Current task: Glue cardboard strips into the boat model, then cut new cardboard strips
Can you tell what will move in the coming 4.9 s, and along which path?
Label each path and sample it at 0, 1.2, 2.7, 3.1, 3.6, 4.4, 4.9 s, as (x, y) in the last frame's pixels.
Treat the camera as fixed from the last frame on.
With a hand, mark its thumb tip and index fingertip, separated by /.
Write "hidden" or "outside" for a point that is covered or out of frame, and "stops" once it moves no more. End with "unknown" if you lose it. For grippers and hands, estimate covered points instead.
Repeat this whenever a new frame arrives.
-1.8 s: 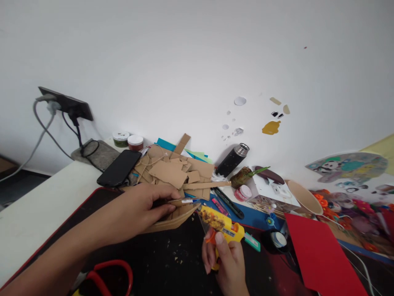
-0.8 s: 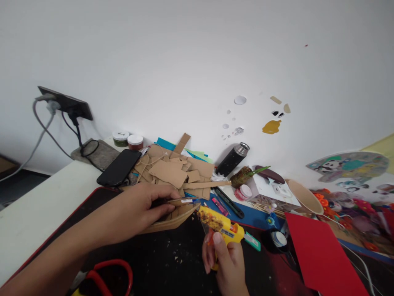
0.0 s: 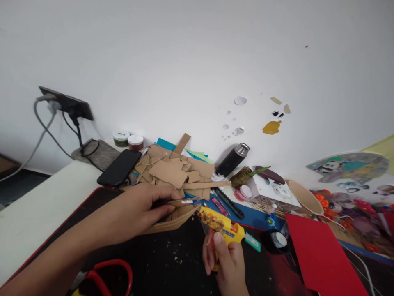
yellow hot glue gun: (222, 226) (222, 226) (227, 227) (228, 227) (229, 228) stops
right hand: (215, 230)/(211, 270) (215, 232)/(209, 271) (221, 230)/(213, 270) (221, 230)/(214, 270) (222, 230)/(214, 271) stops

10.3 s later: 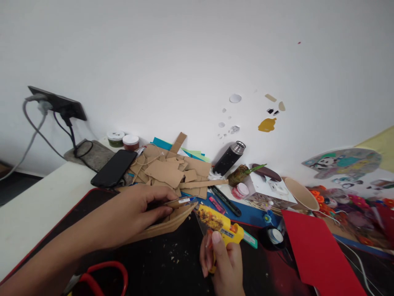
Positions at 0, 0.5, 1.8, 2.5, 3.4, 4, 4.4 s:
yellow hot glue gun: (221, 225) (221, 225) (221, 226) (226, 225) (227, 225) (229, 222) (212, 227)
cardboard boat model: (158, 225) (158, 225) (159, 225) (159, 225) (159, 225) (159, 225) (147, 209)
left hand: (172, 208)/(177, 213) (173, 208)/(178, 212) (173, 208)/(178, 212) (174, 209)/(177, 214) (174, 209)/(178, 213) (173, 209)/(177, 215) (166, 187)/(171, 188)
right hand: (213, 231)/(206, 270) (213, 231)/(205, 270) (213, 231)/(205, 270) (217, 231)/(208, 269) (219, 230)/(209, 268) (223, 224)/(213, 259) unknown

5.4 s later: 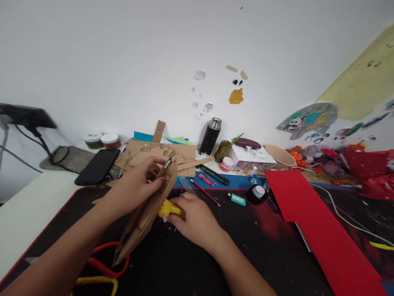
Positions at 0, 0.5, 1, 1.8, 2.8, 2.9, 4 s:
yellow hot glue gun: (170, 210) (178, 220) stops
cardboard boat model: (147, 212) (161, 221) (169, 224) (171, 230) (175, 236) (176, 237) (181, 235)
left hand: (167, 177)/(167, 165) (178, 186)/(177, 177) (187, 189)/(182, 183) (182, 185)/(180, 186) (184, 191)/(184, 192) (184, 193)/(185, 193) (189, 190)/(188, 190)
right hand: (166, 219)/(167, 205) (186, 185)/(183, 187) (186, 186)/(186, 191) (186, 187)/(184, 194) (189, 190)/(188, 198) (189, 191)/(189, 198) (190, 191)/(189, 193)

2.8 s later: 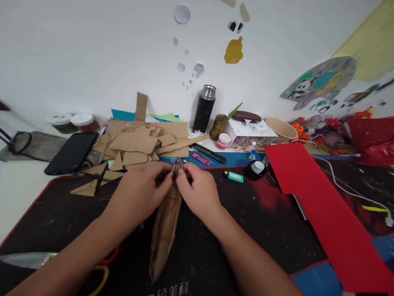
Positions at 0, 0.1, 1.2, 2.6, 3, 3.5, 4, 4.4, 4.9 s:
cardboard boat model: (165, 222) (166, 222) (172, 220) (171, 226) stops

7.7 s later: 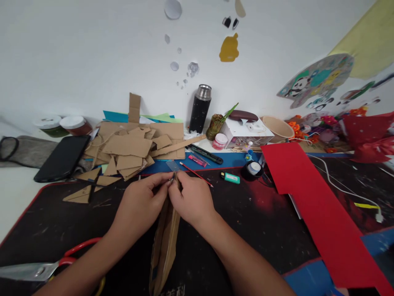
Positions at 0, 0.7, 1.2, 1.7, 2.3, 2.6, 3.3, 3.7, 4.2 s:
cardboard boat model: (166, 236) (165, 227) (164, 225) (164, 226) (164, 227) stops

